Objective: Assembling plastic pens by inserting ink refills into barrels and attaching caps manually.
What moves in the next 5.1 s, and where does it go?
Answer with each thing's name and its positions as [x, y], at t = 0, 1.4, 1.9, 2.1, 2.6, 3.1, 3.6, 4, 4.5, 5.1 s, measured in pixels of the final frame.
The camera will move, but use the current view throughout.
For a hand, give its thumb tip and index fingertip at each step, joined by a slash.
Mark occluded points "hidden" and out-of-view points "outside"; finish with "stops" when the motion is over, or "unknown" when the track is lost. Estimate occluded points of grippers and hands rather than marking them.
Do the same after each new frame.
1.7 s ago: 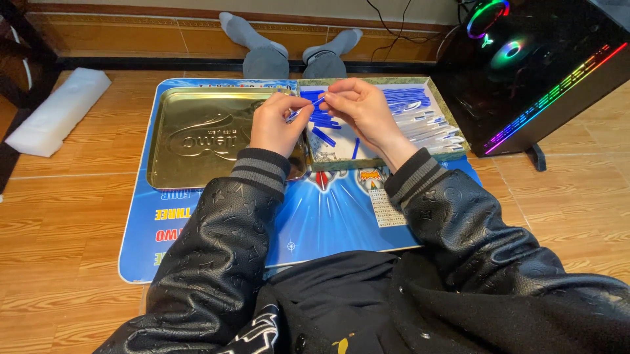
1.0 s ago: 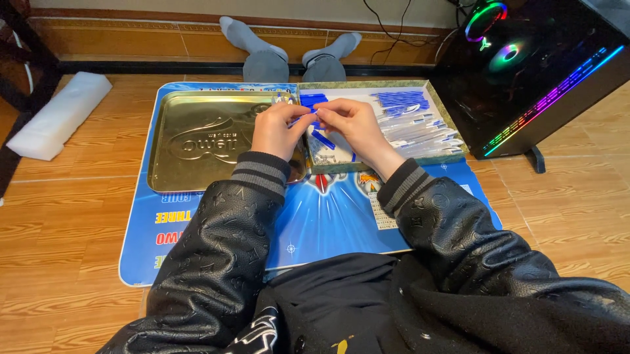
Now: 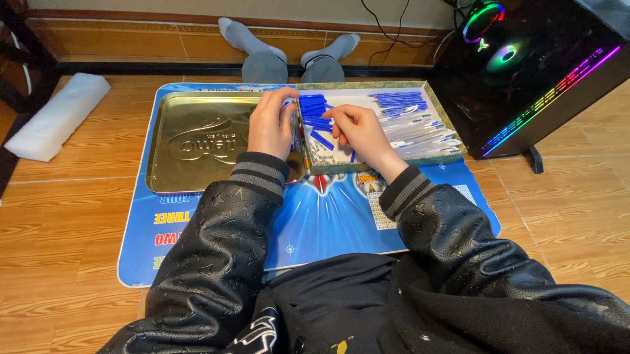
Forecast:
clear pen with blue cap: [285, 106] [269, 96] [267, 102] [260, 103] [251, 95] [245, 111] [260, 114] [269, 111] [269, 111] [267, 105]
left hand: [292, 104]/[298, 90] [272, 88]/[262, 63] [278, 94]/[266, 88] [263, 114]/[254, 90] [252, 111]/[243, 91] [244, 130]/[243, 119] [261, 127]/[257, 129] [274, 128]/[272, 122] [278, 130]/[274, 122] [284, 127]/[273, 115]
right hand: [337, 113]/[323, 116] [336, 115]/[324, 118] [335, 114]/[324, 119] [335, 116]/[323, 120] [335, 118]/[323, 121] [335, 119]/[324, 123] [334, 119]/[323, 123] [334, 119]/[324, 123] [334, 118]/[323, 122] [370, 136]/[368, 132]

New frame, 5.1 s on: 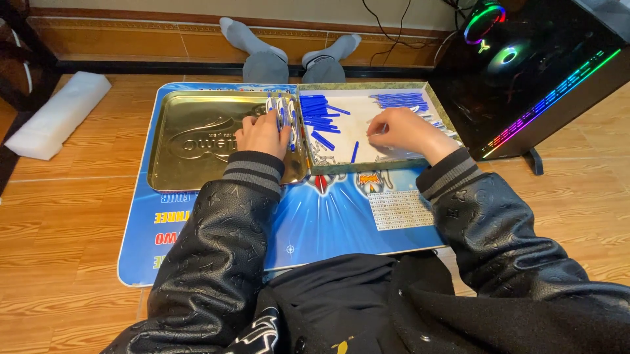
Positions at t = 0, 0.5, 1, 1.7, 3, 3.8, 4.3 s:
left hand: [286, 128]/[275, 116] [287, 123]/[276, 110] [288, 120]/[276, 107] [289, 121]/[281, 111] [287, 115]/[282, 103] [288, 117]/[287, 107] [299, 108]/[301, 100]
right hand: [373, 138]/[370, 133] [379, 140]/[380, 138] [382, 139]/[384, 139] [373, 146]/[378, 145] [388, 126]/[393, 126] [396, 130]/[396, 124] [358, 110]/[354, 99]

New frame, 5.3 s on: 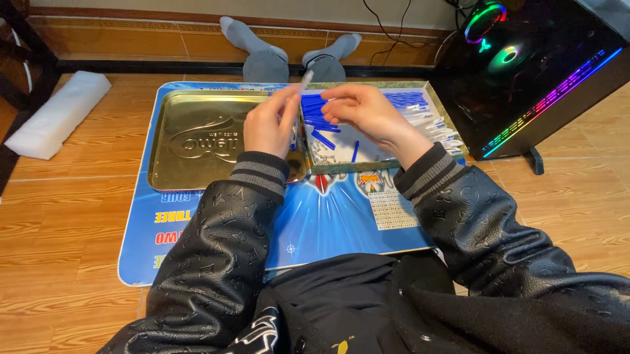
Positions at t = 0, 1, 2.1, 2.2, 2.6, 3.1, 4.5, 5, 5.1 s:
clear pen barrel with white clip: [299, 90] [295, 96] [306, 115] [306, 116] [305, 115] [305, 116] [302, 115] stops
thin blue ink refill: hidden hidden hidden hidden hidden hidden [402, 98] [339, 101] [338, 101]
left hand: [296, 98]/[297, 89] [300, 100]/[302, 85] [319, 114]/[318, 107] [318, 114]/[319, 107] [317, 113]/[318, 106] [316, 113]/[318, 106] [313, 111]/[318, 101] [311, 112]/[310, 109] [311, 113]/[310, 109]
right hand: [336, 110]/[324, 92] [327, 100]/[323, 89] [323, 108]/[316, 101] [322, 107]/[314, 99] [358, 87]/[359, 83] [393, 101]/[397, 94] [401, 94]/[403, 93] [351, 103]/[347, 98] [351, 100]/[345, 96]

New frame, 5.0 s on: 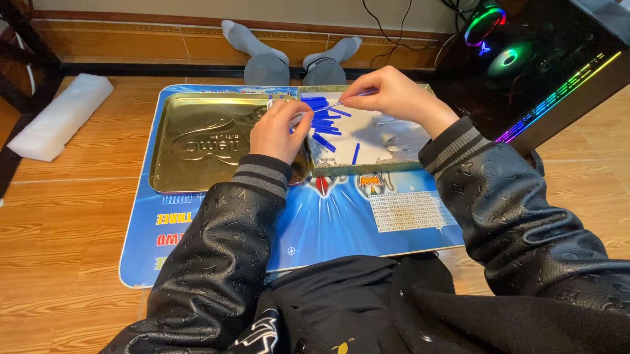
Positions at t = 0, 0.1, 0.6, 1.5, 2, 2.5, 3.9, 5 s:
thin blue ink refill: [338, 102] [337, 102] [335, 107] [324, 110] hidden hidden hidden hidden
right hand: [349, 104]/[345, 99] [349, 101]/[344, 97] [344, 100]/[339, 98] [337, 108]/[326, 81] [316, 126]/[317, 120] [316, 129]/[318, 122] [322, 111]/[319, 96] [320, 101]/[323, 80]

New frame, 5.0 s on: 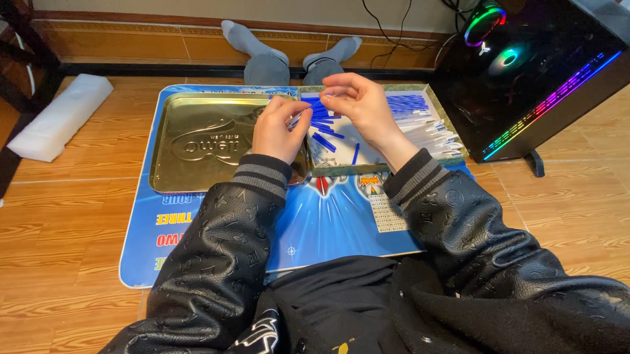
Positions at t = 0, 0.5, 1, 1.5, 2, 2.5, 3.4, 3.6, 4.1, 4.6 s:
clear pen barrel with white clip: [295, 118] [290, 120] [291, 107] [292, 109] [292, 102] [269, 89] [252, 117] [247, 115] [267, 116] [266, 111]
blue pen cap: [311, 105] hidden hidden hidden hidden [280, 75] hidden hidden hidden hidden
left hand: [309, 112]/[309, 108] [306, 110]/[305, 106] [288, 103]/[299, 91] [290, 103]/[296, 91] [292, 104]/[290, 80] [278, 88]/[274, 82] [246, 134]/[239, 135] [244, 134]/[240, 135] [266, 136]/[264, 134] [267, 128]/[265, 132]
right hand: [321, 100]/[324, 78] [323, 119]/[311, 85] [410, 105]/[405, 103] [405, 110]/[400, 108] stops

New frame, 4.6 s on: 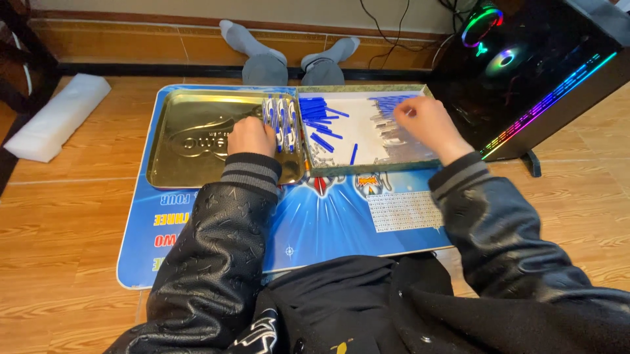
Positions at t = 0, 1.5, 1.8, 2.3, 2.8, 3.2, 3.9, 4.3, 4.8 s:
clear pen barrel with white clip: hidden [332, 92] [312, 111] [296, 99] [295, 99] [288, 101] [302, 125] stops
left hand: [266, 131]/[263, 135] [311, 117]/[308, 98] [303, 116]/[312, 106] [285, 111]/[296, 93] [285, 113]/[295, 90] [283, 116]/[290, 83] [310, 125]/[316, 109] stops
right hand: [399, 116]/[397, 116] [344, 96]/[341, 86] [329, 127]/[324, 105] [323, 167]/[319, 160] [321, 171]/[320, 166] [322, 161]/[322, 159] [324, 107]/[321, 102] [322, 112]/[320, 106] [361, 106]/[360, 100]

